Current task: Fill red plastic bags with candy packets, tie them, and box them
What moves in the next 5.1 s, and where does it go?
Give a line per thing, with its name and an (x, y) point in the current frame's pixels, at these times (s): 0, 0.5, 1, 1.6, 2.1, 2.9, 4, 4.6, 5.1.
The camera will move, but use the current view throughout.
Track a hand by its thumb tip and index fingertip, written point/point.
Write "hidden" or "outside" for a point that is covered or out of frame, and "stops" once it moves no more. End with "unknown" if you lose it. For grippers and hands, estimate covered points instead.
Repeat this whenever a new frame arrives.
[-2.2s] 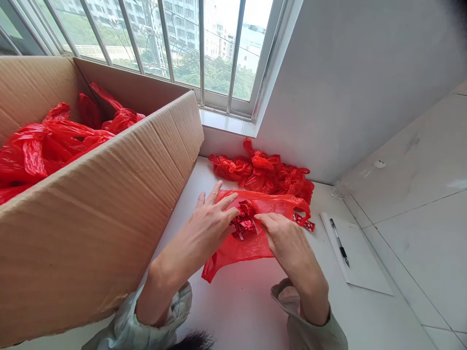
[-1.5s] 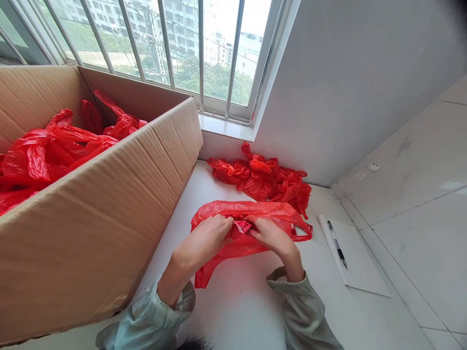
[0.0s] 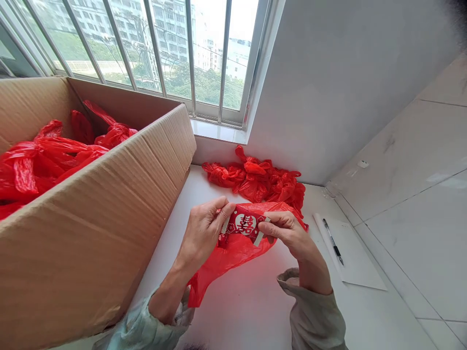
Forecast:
red candy packet with white ends: (244, 225) (251, 226) (250, 226) (252, 244) (248, 238) (252, 229) (252, 241) (250, 236) (247, 229)
left hand: (235, 203)/(219, 223) (250, 228)/(242, 237) (244, 229)/(232, 239) (251, 228)/(233, 239) (246, 227)/(227, 236) (259, 237)/(250, 227) (259, 252)/(253, 246) (255, 244)/(249, 240) (232, 221)/(245, 216)
right hand: (257, 225)/(266, 241) (268, 223)/(270, 235) (262, 233)/(273, 249) (268, 250)/(272, 254) (261, 224)/(274, 239) (258, 238)/(258, 245) (257, 241)/(265, 250) (253, 234)/(258, 243) (252, 227)/(260, 234)

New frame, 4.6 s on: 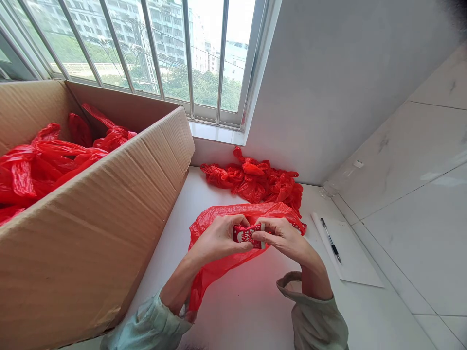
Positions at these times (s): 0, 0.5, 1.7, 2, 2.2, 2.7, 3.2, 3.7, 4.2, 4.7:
red plastic bag: (237, 248) (237, 248) (237, 248) (237, 248) (237, 235) (238, 236) (234, 243) stops
red candy packet with white ends: (249, 235) (245, 228) (240, 227) (244, 230) (238, 239) stops
dark red candy packet with cream label: hidden hidden hidden hidden hidden hidden (239, 231) (249, 229) (253, 227) (264, 228)
left hand: (253, 244)/(248, 240) (231, 221)/(244, 216) (238, 224)/(236, 228) (227, 224)/(232, 226) (218, 223)/(239, 212) (211, 234)/(234, 230) (230, 224)/(239, 222) (245, 232)/(240, 225) (240, 227)/(239, 236) (242, 223)/(243, 236)
right hand: (252, 234)/(257, 243) (251, 227)/(259, 234) (240, 225)/(248, 228) (245, 223)/(242, 226) (249, 220)/(242, 223) (221, 233)/(215, 227) (235, 233)/(235, 229) (253, 235)/(249, 227) (262, 227)/(262, 225) (275, 228)/(278, 226)

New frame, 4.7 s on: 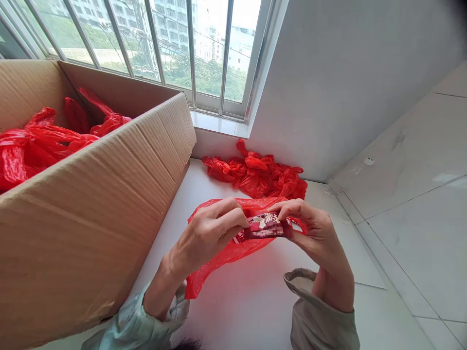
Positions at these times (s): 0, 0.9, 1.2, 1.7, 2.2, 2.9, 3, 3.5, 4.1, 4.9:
red plastic bag: (235, 243) (235, 243) (235, 243) (237, 230) (242, 228) (235, 239) stops
dark red candy packet with cream label: (266, 226) (254, 230) (246, 226) hidden hidden hidden hidden hidden hidden hidden
dark red candy packet with gold characters: hidden hidden hidden hidden (243, 209) (244, 221) (244, 220) (249, 209) (237, 204) (252, 204)
left hand: (242, 220)/(243, 233) (239, 227)/(242, 234) (227, 214)/(244, 209) (227, 213)/(245, 208) (231, 211)/(244, 206) (243, 216)/(239, 224) (244, 216)/(241, 221) (236, 213)/(243, 212) (240, 207)/(234, 202) (240, 205)/(238, 205)
right hand: (278, 226)/(281, 224) (266, 222)/(267, 232) (253, 219)/(253, 227) (243, 217)/(244, 207) (249, 206)/(242, 206) (252, 218)/(243, 214) (251, 218)/(245, 216) (274, 214)/(262, 215) (266, 211)/(258, 195) (259, 205)/(259, 213)

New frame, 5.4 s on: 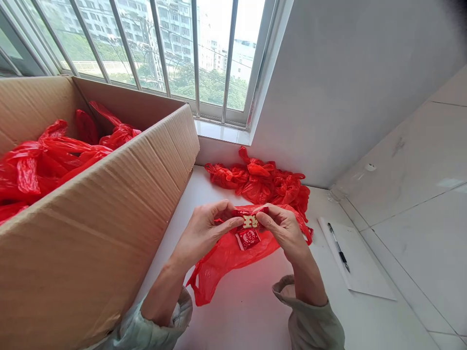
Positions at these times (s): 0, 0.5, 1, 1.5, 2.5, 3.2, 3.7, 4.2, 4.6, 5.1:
red plastic bag: (241, 249) (241, 249) (241, 249) (241, 249) (241, 249) (244, 236) (244, 235) (241, 248) stops
dark red candy packet with gold characters: (250, 221) (247, 219) (246, 221) (246, 220) (252, 210) (236, 225) (232, 231) (226, 240) stops
left hand: (247, 218)/(238, 227) (246, 216)/(242, 226) (247, 214)/(245, 223) (246, 214)/(242, 225) (245, 209)/(245, 215) (228, 215)/(245, 200) (227, 220)/(247, 210) (244, 220)/(243, 203) (242, 219)/(242, 209) (247, 227)/(244, 215)
right hand: (257, 213)/(252, 223) (252, 214)/(248, 221) (249, 215)/(248, 225) (248, 214)/(245, 218) (249, 211)/(242, 211) (238, 222)/(233, 225) (238, 222)/(230, 214) (250, 209)/(243, 206) (249, 211)/(244, 211) (251, 213)/(246, 216)

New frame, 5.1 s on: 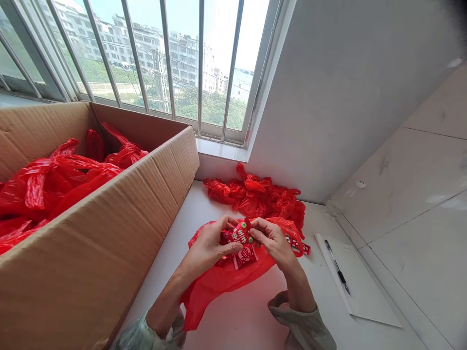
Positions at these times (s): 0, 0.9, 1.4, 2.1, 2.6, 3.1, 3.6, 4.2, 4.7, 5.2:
red candy packet with green dot: (242, 234) (248, 238) (250, 235) (247, 240) (250, 233) (251, 233) (249, 238) (248, 235) (249, 237) (252, 237)
left hand: (244, 244)/(242, 231) (246, 233)/(240, 238) (233, 219)/(229, 229) (242, 228)/(233, 241) (247, 237)/(243, 240) (248, 242)/(241, 244) (249, 246)/(243, 245) (248, 243)/(242, 244) (246, 234)/(238, 245) (248, 229)/(245, 239)
right hand: (249, 229)/(243, 233) (254, 228)/(255, 236) (262, 224)/(264, 233) (257, 225)/(258, 236) (250, 232)/(250, 233) (247, 239)/(247, 231) (244, 244)/(245, 236) (248, 236)/(245, 236) (246, 239)/(245, 240) (250, 239)/(246, 237)

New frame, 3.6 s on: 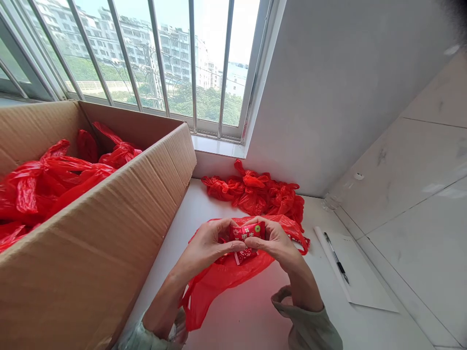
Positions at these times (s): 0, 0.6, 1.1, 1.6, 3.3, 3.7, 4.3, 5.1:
red plastic bag: (236, 263) (236, 263) (236, 263) (236, 263) (245, 253) (244, 251) (245, 252) (237, 260)
red candy packet with green dot: (249, 233) (248, 231) (248, 233) (252, 232) (231, 257) stops
left hand: (249, 242)/(243, 241) (248, 238)/(242, 240) (245, 230)/(238, 242) (247, 225)/(244, 235) (218, 235)/(238, 219) (220, 233)/(239, 217) (219, 235)/(239, 218) (241, 230)/(239, 242)
right hand: (244, 240)/(244, 232) (247, 232)/(245, 232) (245, 235)/(244, 236) (249, 235)/(246, 233) (248, 230)/(241, 228) unknown

